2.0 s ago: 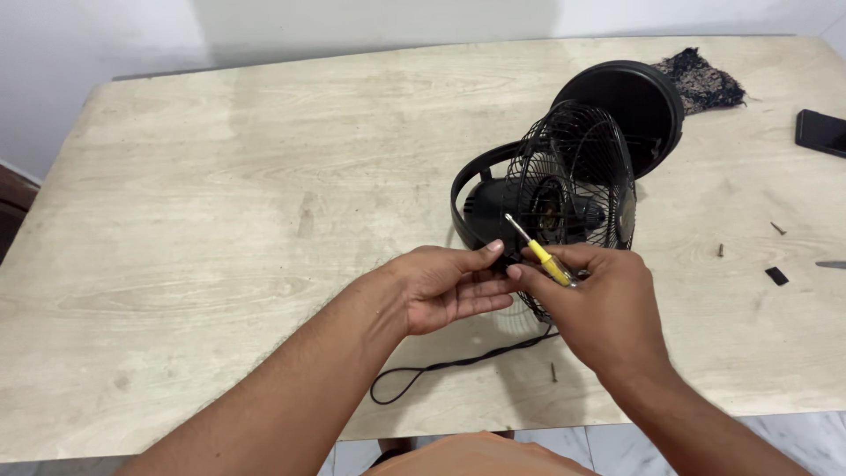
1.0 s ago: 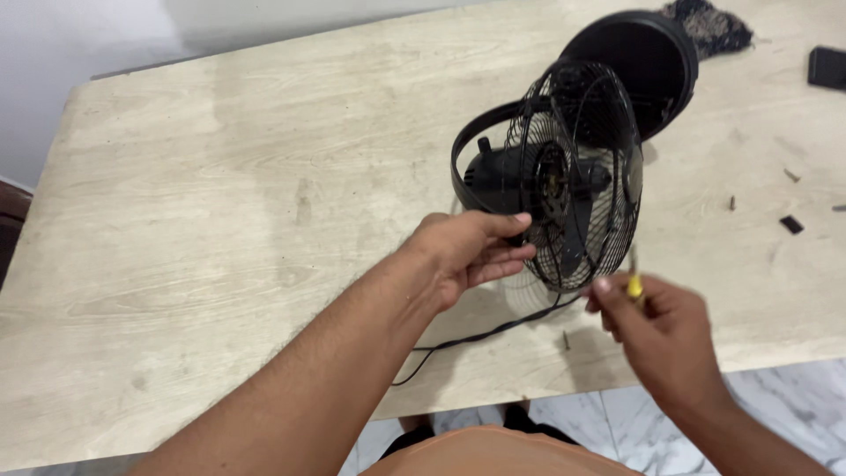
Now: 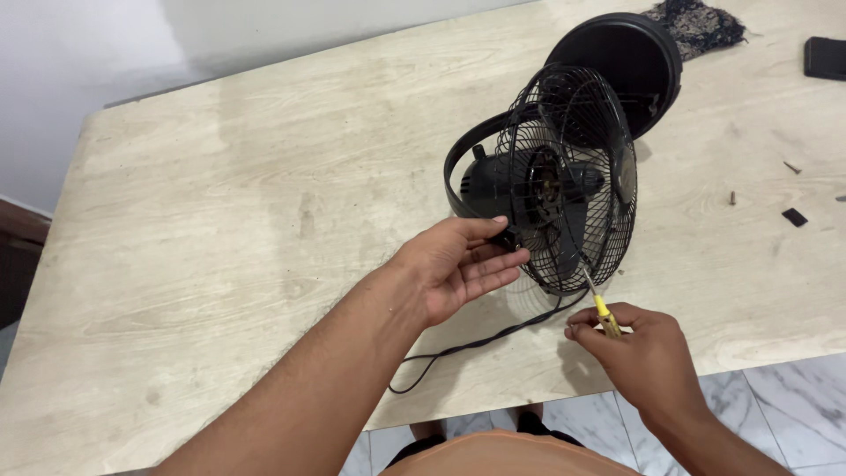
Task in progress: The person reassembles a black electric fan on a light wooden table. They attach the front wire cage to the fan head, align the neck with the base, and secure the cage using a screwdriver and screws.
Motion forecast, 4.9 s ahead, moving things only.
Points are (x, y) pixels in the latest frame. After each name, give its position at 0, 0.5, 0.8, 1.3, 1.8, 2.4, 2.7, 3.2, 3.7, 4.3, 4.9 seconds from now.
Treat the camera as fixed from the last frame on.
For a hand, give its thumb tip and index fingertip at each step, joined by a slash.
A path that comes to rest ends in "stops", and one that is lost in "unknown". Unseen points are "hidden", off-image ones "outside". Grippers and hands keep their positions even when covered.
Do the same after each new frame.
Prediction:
yellow-handled screwdriver: (603, 311) (579, 340) (639, 328) (570, 333) (600, 330) (608, 255) (585, 225) (556, 215) (549, 213) (581, 214) (575, 211)
small metal screw: (574, 325) (584, 342) (590, 352) hidden hidden hidden (542, 246) (527, 233) (533, 235) (541, 236) (540, 234)
right hand: (578, 332)/(576, 331) (555, 350)/(568, 333) (609, 334)/(612, 328) (566, 342)/(572, 330) (591, 355)/(591, 348) (580, 301)/(582, 294) (547, 251)/(549, 248) (532, 237)/(541, 229) (535, 236)/(535, 217) (544, 246)/(543, 231) (552, 243)/(553, 229)

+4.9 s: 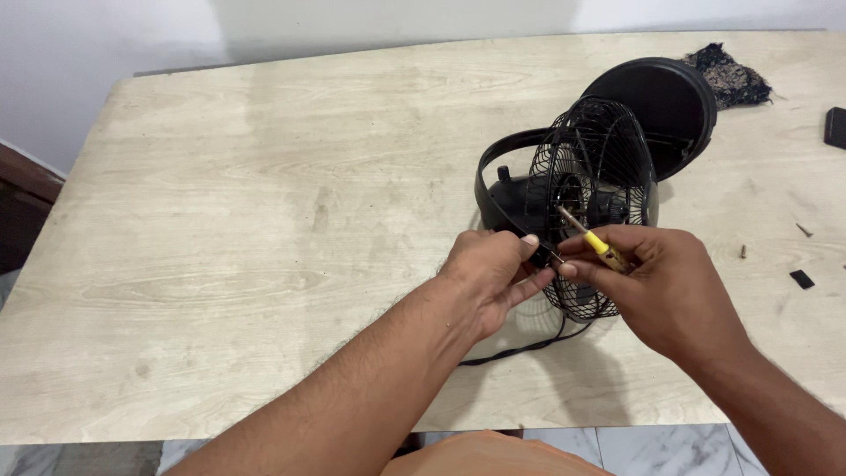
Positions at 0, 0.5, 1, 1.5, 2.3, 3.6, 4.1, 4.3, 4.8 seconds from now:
black electric fan: (590, 190) (593, 190) (598, 187) (601, 187) (608, 188) (615, 194) stops
yellow-handled screwdriver: (595, 242) (595, 253) (598, 249) (609, 253) (615, 257) (633, 252) (647, 295) stops
small metal screw: (556, 259) (560, 258) (565, 259) (570, 260) (576, 264) (593, 267) stops
left hand: (532, 243)/(536, 245) (537, 243)/(541, 247) (540, 244)/(546, 251) (541, 245)/(547, 251) (550, 249)/(550, 249) (559, 249)/(560, 252) stops
right hand: (568, 269)/(570, 256) (579, 281)/(579, 269) (570, 250)/(567, 293) (575, 270)/(576, 275) (587, 266)/(579, 278) (599, 271)/(596, 273) (651, 315)/(646, 301) (647, 313)/(644, 298) (651, 309)/(648, 291)

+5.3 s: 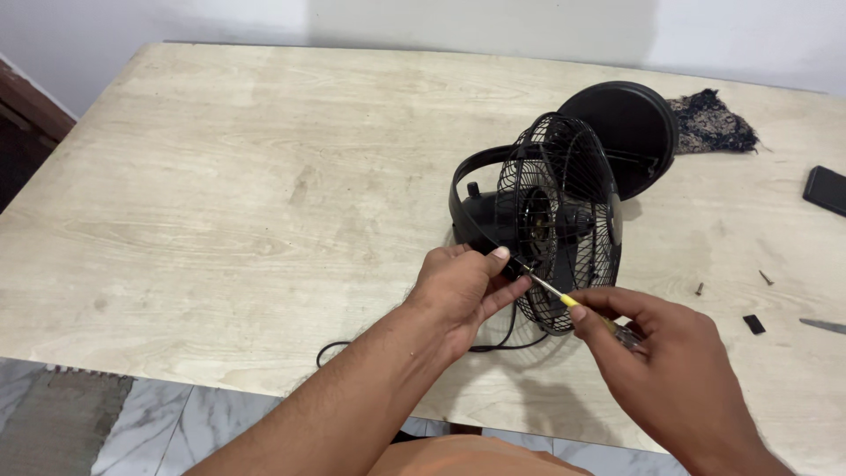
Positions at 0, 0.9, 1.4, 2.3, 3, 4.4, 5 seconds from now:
yellow-handled screwdriver: (571, 303) (559, 305) (563, 296) (561, 297) (567, 302) (553, 301) (567, 306)
left hand: (506, 250)/(508, 252) (504, 255)/(508, 257) (505, 251)/(512, 254) (503, 254)/(500, 254) (502, 230)/(495, 251) (513, 261)/(497, 240) (514, 275)/(506, 250)
right hand: (578, 318)/(581, 301) (571, 303)/(559, 301) (575, 314)/(573, 299) (569, 322)/(564, 297) (570, 313)/(563, 289) (583, 302)/(563, 311) (576, 330)/(575, 318)

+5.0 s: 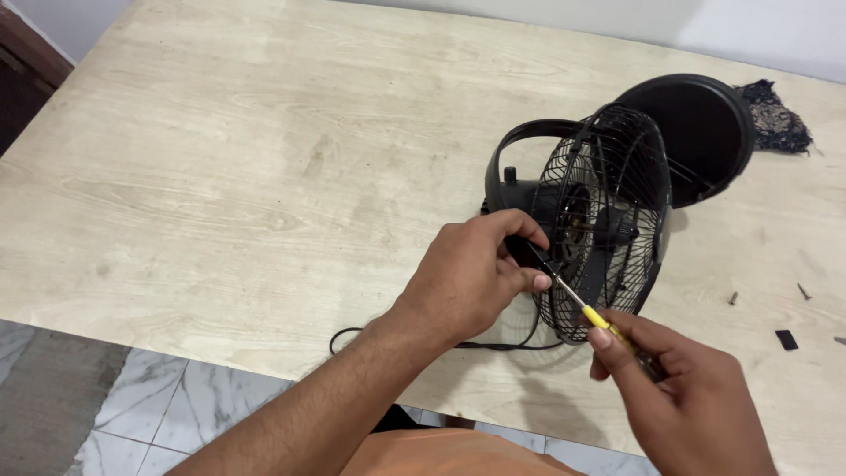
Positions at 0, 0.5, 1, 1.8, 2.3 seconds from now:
yellow-handled screwdriver: (595, 317) (596, 313) (582, 317) (574, 307) (566, 308)
left hand: (547, 284)/(539, 254) (545, 282)/(540, 257) (540, 280)/(538, 259) (527, 261)/(535, 250) (518, 255)/(529, 247)
right hand: (604, 344)/(602, 329) (608, 333)/(610, 318) (608, 322)/(586, 330) (602, 336)/(591, 326) (588, 307)/(560, 319)

